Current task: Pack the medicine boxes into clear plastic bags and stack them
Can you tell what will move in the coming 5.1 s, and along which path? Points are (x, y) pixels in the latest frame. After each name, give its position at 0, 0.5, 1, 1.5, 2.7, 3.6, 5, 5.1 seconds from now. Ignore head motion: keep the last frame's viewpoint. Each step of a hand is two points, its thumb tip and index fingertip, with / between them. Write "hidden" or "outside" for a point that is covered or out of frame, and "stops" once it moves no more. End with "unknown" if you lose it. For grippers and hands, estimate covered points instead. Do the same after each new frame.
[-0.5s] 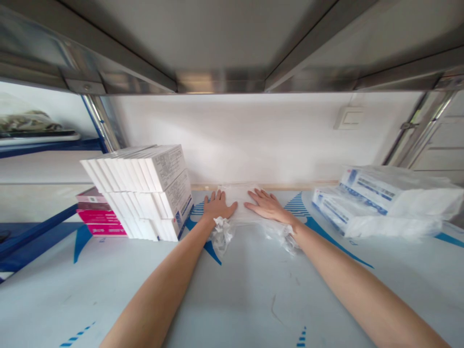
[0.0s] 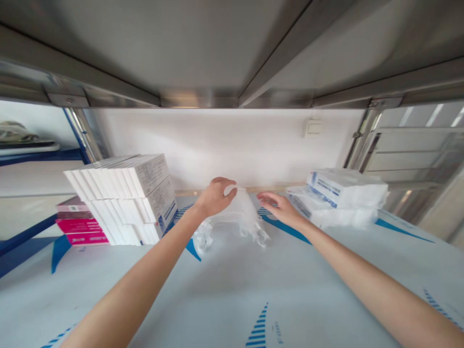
bundle of white and blue medicine boxes: (339, 189) (342, 185) (331, 188) (266, 202) (249, 270) (249, 270) (245, 260) (250, 260)
clear plastic bag: (341, 189) (341, 183) (325, 185) (264, 198) (246, 264) (245, 268) (250, 288) (255, 290)
left hand: (236, 189)/(237, 184) (317, 217)/(320, 205) (315, 221)/(321, 203) (254, 216)/(248, 173) (226, 266)/(205, 279) (219, 278)/(232, 253) (235, 281)/(242, 237) (240, 282)/(247, 239)
right hand: (260, 201)/(256, 199) (341, 189)/(348, 174) (329, 195)/(322, 180) (284, 215)/(282, 182) (272, 256)/(269, 265) (260, 290)/(261, 281) (250, 288)/(239, 246) (254, 286)/(242, 242)

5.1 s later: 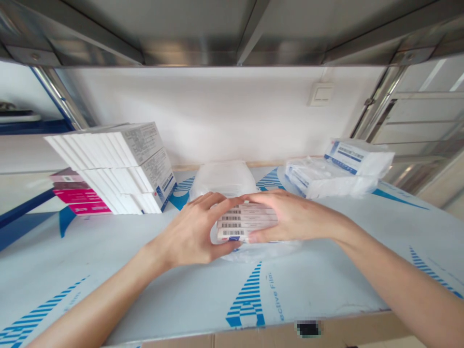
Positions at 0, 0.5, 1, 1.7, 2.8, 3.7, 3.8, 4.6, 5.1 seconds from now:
bundle of white and blue medicine boxes: (245, 222) (255, 211) (267, 158) (118, 247) (68, 246) (86, 237) stops
clear plastic bag: (250, 248) (261, 245) (267, 224) (267, 224) (267, 224) (267, 224) (267, 224) (287, 239) (265, 219)
left hand: (236, 241)/(243, 204) (242, 243)/(226, 172) (235, 224)/(219, 172) (128, 272)/(112, 218) (71, 279)/(75, 229) (225, 204)/(225, 192) (233, 198)/(228, 183) (228, 204)/(223, 210) (222, 204)/(213, 210)
right hand: (249, 243)/(238, 208) (268, 234)/(254, 197) (268, 147)/(254, 152) (98, 229)/(118, 207) (53, 282)/(75, 224) (254, 210)/(238, 187) (253, 211)/(239, 175) (275, 172)/(273, 180) (295, 161)/(297, 164)

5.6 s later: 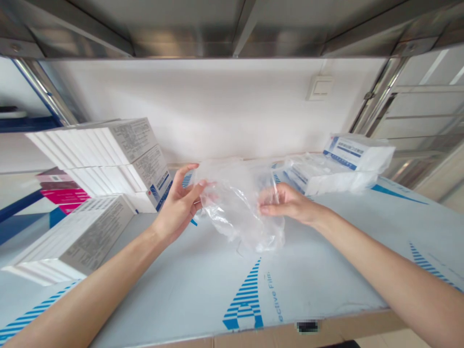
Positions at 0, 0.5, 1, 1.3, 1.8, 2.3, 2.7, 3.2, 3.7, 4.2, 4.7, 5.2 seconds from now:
clear plastic bag: (243, 208) (244, 204) (247, 197) (246, 200) (243, 202) (234, 201) (231, 193) (225, 190) (224, 179) (228, 178) (234, 191) (234, 241)
left hand: (207, 179)/(199, 165) (231, 205)/(223, 196) (217, 189)/(213, 191) (227, 202)/(214, 187) (223, 202)/(216, 189) (199, 196)/(206, 183) (194, 189)/(195, 176) (192, 184)/(188, 174) (183, 182)/(185, 173) (187, 182)/(183, 172) (178, 172)/(177, 189) (208, 195)/(206, 177)
right hand: (260, 209)/(258, 208) (254, 212)/(246, 185) (260, 194)/(253, 184) (256, 199)/(249, 181) (254, 207)/(244, 185) (254, 229)/(253, 203) (255, 208)/(258, 208) (261, 209)/(261, 199) (272, 177)/(273, 174) (280, 178)/(285, 181) (291, 177)/(281, 165) (260, 200)/(254, 165)

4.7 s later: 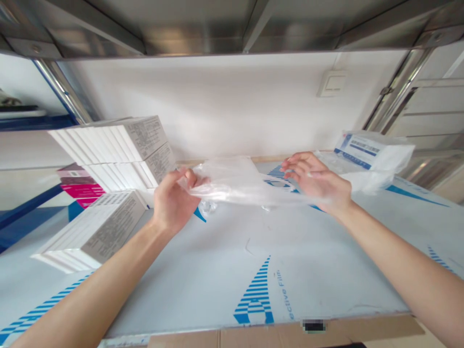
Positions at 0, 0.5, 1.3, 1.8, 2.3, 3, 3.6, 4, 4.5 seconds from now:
clear plastic bag: (243, 189) (242, 238) (255, 205) (258, 200) (259, 203) (258, 197) (257, 195) (258, 197) (232, 153)
left hand: (190, 169)/(189, 186) (219, 192)/(217, 174) (219, 182)/(208, 169) (225, 190)/(218, 177) (232, 195)/(225, 194) (228, 190)/(231, 183) (218, 176)/(221, 194) (226, 184)/(217, 187) (211, 138)/(213, 138)
right hand: (303, 175)/(292, 163) (270, 198)/(263, 163) (277, 181)/(281, 154) (278, 178)/(286, 155) (278, 178)/(291, 162) (277, 179)/(277, 170) (280, 176)/(280, 169) (279, 178)/(278, 169) (254, 142)/(252, 124)

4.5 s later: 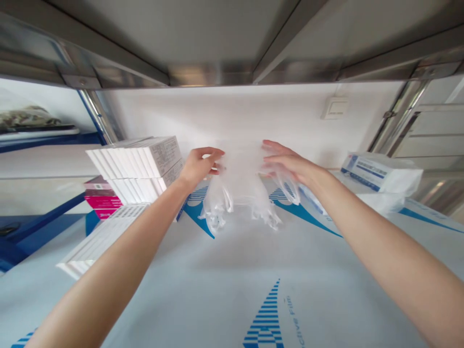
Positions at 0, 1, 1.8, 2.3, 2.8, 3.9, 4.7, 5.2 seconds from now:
clear plastic bag: (243, 174) (238, 191) stops
bundle of white and blue medicine boxes: (381, 173) (381, 173) (381, 173) (381, 173) (381, 173) (346, 171) (256, 236) (260, 240)
clear plastic bag: (384, 173) (384, 173) (384, 173) (384, 173) (384, 173) (338, 167) (255, 233) (258, 235)
left hand: (224, 159)/(225, 158) (238, 187)/(229, 178) (236, 195)/(237, 189) (230, 209)/(234, 198) (311, 209)/(314, 199) (327, 176)/(310, 133) (247, 261)/(254, 216) (249, 245)/(259, 231)
right hand: (262, 163)/(260, 145) (238, 189)/(243, 179) (249, 196)/(244, 190) (261, 212)/(253, 199) (338, 180)/(327, 173) (357, 183)/(385, 142) (279, 256)/(258, 212) (272, 225)/(260, 226)

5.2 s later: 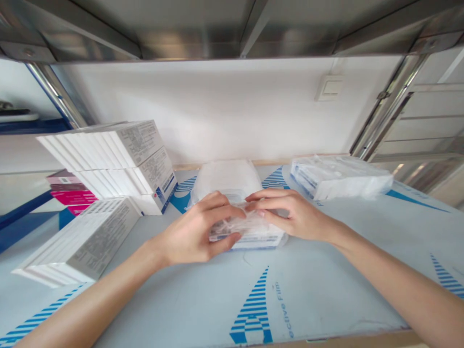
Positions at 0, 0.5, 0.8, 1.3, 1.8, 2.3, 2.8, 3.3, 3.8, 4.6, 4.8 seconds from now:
bundle of white and blue medicine boxes: (245, 232) (245, 232) (245, 232) (245, 232) (245, 232) (253, 225) (237, 223) (254, 214) (268, 176) (53, 216) outside
clear plastic bag: (246, 224) (251, 223) (248, 223) (254, 224) (250, 241) (252, 246) (240, 250) (243, 244) (254, 226) stops
left hand: (236, 235)/(246, 220) (228, 217)/(233, 198) (224, 210)/(201, 218) (228, 230)/(226, 230) (233, 240)/(225, 246) (239, 240)/(246, 216) (228, 241)/(224, 207) (229, 240)/(221, 205) (225, 226)/(236, 206) (42, 315)/outside unknown
right hand: (261, 213)/(248, 214) (288, 216)/(298, 210) (276, 204)/(274, 203) (310, 172)/(306, 195) (273, 269)/(312, 276) (276, 244)/(264, 213) (248, 243)/(229, 204) (262, 232)/(244, 183) (276, 171)/(272, 155) outside/(55, 126) unknown

